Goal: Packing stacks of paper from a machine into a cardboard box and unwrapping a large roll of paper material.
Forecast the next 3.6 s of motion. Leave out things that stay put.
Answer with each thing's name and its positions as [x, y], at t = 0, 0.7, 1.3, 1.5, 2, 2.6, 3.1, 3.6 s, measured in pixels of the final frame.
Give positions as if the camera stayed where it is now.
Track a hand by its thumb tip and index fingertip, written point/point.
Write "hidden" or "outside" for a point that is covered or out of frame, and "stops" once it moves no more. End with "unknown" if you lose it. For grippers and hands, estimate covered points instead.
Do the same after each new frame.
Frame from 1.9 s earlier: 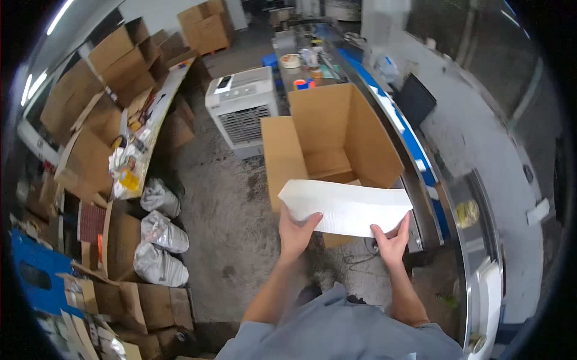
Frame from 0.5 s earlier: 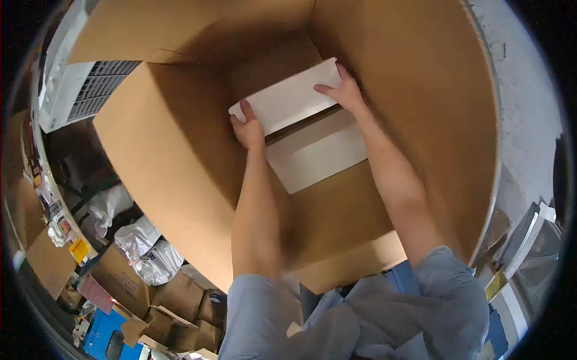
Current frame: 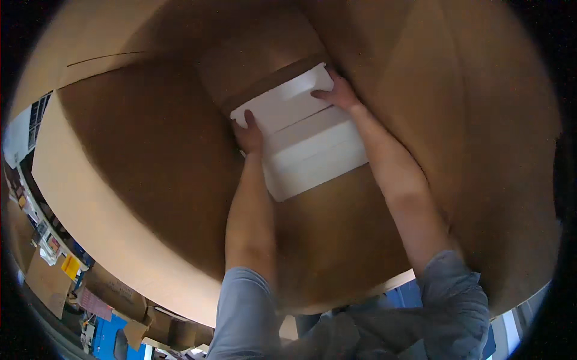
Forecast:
stack of white paper: [282, 102] [287, 116] stops
stack of white paper: [471, 309] [471, 309] [471, 309] [471, 309] [471, 309] [470, 305] [470, 300] [474, 291]
left hand: [249, 112]/[235, 118] [271, 160]/[246, 157] [381, 338]/[383, 323] [415, 340]/[423, 327] [491, 281]/[489, 268] [488, 287]/[486, 282] [482, 288]/[486, 276] [480, 290]/[489, 276]
right hand: [313, 96]/[325, 68] [313, 146]/[323, 120] [380, 320]/[390, 306] [392, 324]/[405, 311] [419, 326]/[425, 315] [448, 335]/[452, 328] [457, 312]/[458, 310] [460, 304]/[459, 302]

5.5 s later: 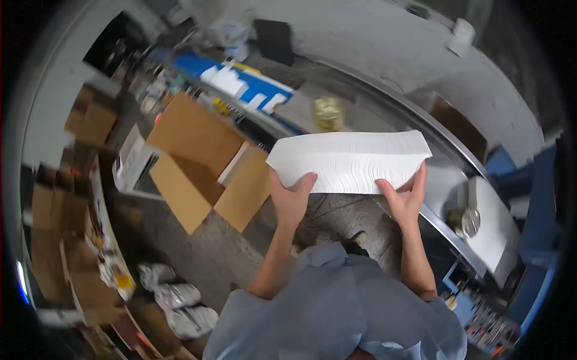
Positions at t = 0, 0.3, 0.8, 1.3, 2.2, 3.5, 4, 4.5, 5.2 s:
stack of white paper: [350, 162] [242, 185] [174, 173] [194, 141] [238, 167] [227, 160] stops
left hand: [310, 173]/[284, 156] [214, 205]/[200, 199] [162, 193]/[152, 195] [181, 150]/[177, 156] [222, 172]/[220, 177] [263, 193]/[266, 187] [410, 185]/[409, 181] [469, 172]/[465, 171] [412, 139]/[407, 131]
right hand: [382, 180]/[417, 154] [270, 190]/[290, 153] [189, 163]/[192, 136] [201, 130]/[207, 119] [244, 156]/[245, 142] [289, 214]/[300, 201] [364, 253]/[377, 239] [450, 257]/[452, 250] [461, 183]/[466, 182]

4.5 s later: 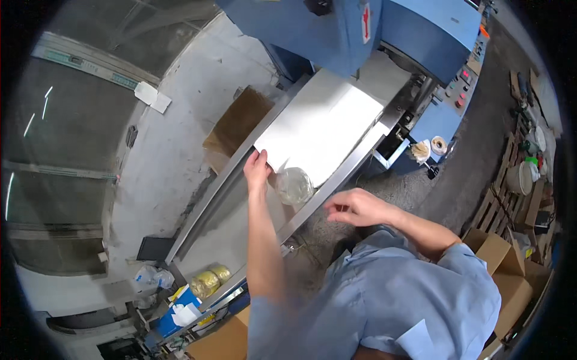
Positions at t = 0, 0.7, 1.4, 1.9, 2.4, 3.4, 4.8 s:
stack of white paper: [338, 135] [338, 135] [338, 135] [338, 135] [338, 135] [338, 135] [316, 154]
yellow tape-wrapped cylindrical weight: [205, 283] [205, 283] [224, 239] [256, 162] stops
silver tape-wrapped cylindrical weight: [294, 186] [294, 186] [294, 186] [294, 186] [294, 186] [281, 199] [208, 246]
left hand: [263, 150]/[265, 149] [224, 225]/[221, 220] [222, 240]/[206, 240] [259, 175]/[249, 172] [262, 199]/[251, 192] [291, 207]/[264, 191] [277, 193]/[278, 195]
right hand: [332, 221]/[329, 209] [268, 173]/[271, 157] [264, 176]/[271, 156] [328, 181]/[327, 165] [347, 191]/[346, 182] [315, 191]/[311, 168] [360, 124]/[367, 115]

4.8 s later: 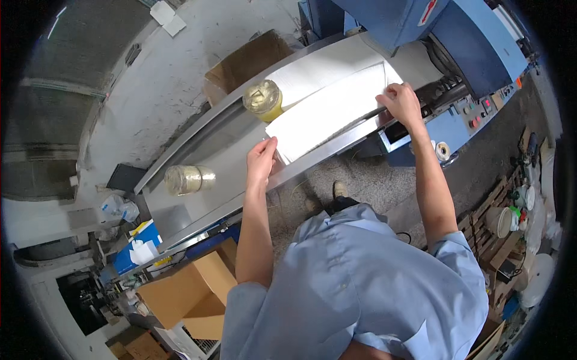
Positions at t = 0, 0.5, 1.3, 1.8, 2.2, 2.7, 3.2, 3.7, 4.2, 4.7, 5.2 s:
stack of white paper: [329, 110] [324, 118] [288, 136] [278, 138] [274, 139] [287, 135] [295, 133] [293, 128] [214, 242] [199, 339] [169, 343]
left hand: [275, 139]/[274, 142] [269, 139]/[270, 141] [221, 164]/[227, 164] [219, 162]/[220, 167] [215, 156]/[219, 161] [236, 146]/[229, 142] [267, 142]/[246, 140] [255, 148]/[234, 144] [222, 236]/[198, 237] [216, 325]/[208, 328] [182, 342]/[182, 345]
right hand: [381, 98]/[389, 92] [372, 106]/[380, 101] [346, 104]/[351, 98] [337, 108]/[343, 97] [335, 108]/[343, 96] [332, 104]/[348, 92] [320, 126]/[342, 105] [318, 132]/[336, 98] [273, 196]/[274, 147] [213, 306]/[188, 284] [167, 320]/[148, 306]

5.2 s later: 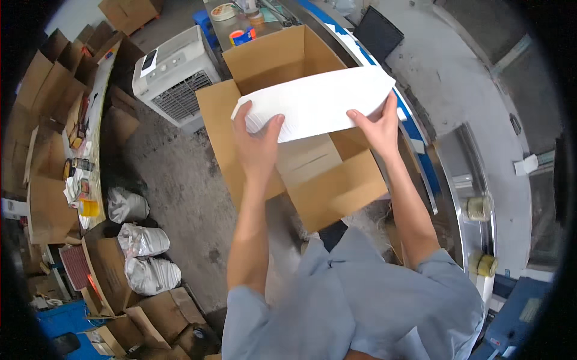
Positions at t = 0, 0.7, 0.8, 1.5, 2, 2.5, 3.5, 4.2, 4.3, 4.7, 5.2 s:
stack of white paper: [314, 103] [282, 85] [284, 89] [287, 102] [281, 105] [283, 105] [279, 100] hidden hidden hidden hidden
left hand: [280, 118]/[253, 106] [267, 92]/[258, 94] [269, 96]/[260, 98] [279, 110]/[262, 110] [266, 115]/[252, 116] [267, 117]/[254, 117] [317, 160]/[310, 158] [380, 217]/[379, 210] [392, 220]/[392, 212] [451, 221]/[453, 210] [477, 203]/[478, 177]
right hand: [349, 111]/[379, 83] [296, 91]/[305, 84] [296, 95]/[305, 88] [292, 106]/[304, 95] [292, 110]/[300, 99] [292, 117]/[298, 106] [307, 142]/[311, 139] [396, 248]/[403, 242] [405, 259]/[410, 254] [475, 296]/[477, 296] [475, 308]/[471, 314]

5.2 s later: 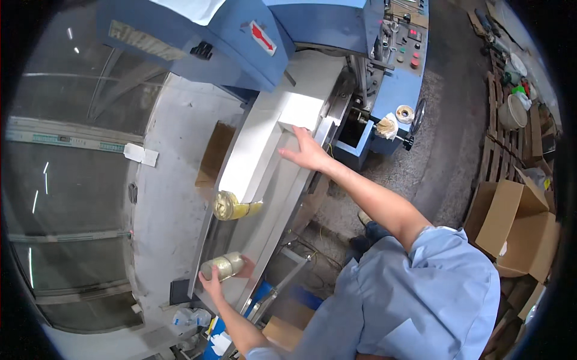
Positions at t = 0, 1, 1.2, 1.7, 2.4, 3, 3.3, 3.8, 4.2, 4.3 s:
stack of white paper: [250, 155] [250, 155] [250, 155] [250, 155] [241, 177] [251, 164] [247, 178] [235, 208] stops
yellow tape-wrapped cylindrical weight: [227, 206] [227, 206] [229, 202] [229, 214] [209, 263] stops
silver tape-wrapped cylindrical weight: [217, 269] [290, 145] stops
left hand: [216, 266]/[203, 269] [242, 223]/[226, 222] [236, 207]/[212, 210] [233, 216]/[211, 211] [238, 202]/[230, 199] [241, 200]/[231, 197] [239, 211]/[229, 208] [223, 237]/[221, 237] [230, 224]/[221, 223] [229, 225]/[219, 224]
right hand: [281, 152]/[293, 124] [243, 205]/[233, 184] [247, 198]/[235, 185] [249, 201]/[236, 190] [247, 151]/[248, 137] [272, 122]/[276, 115] [265, 140]/[271, 133] [247, 158]/[258, 148] [248, 188]/[257, 164] [248, 188]/[256, 162]

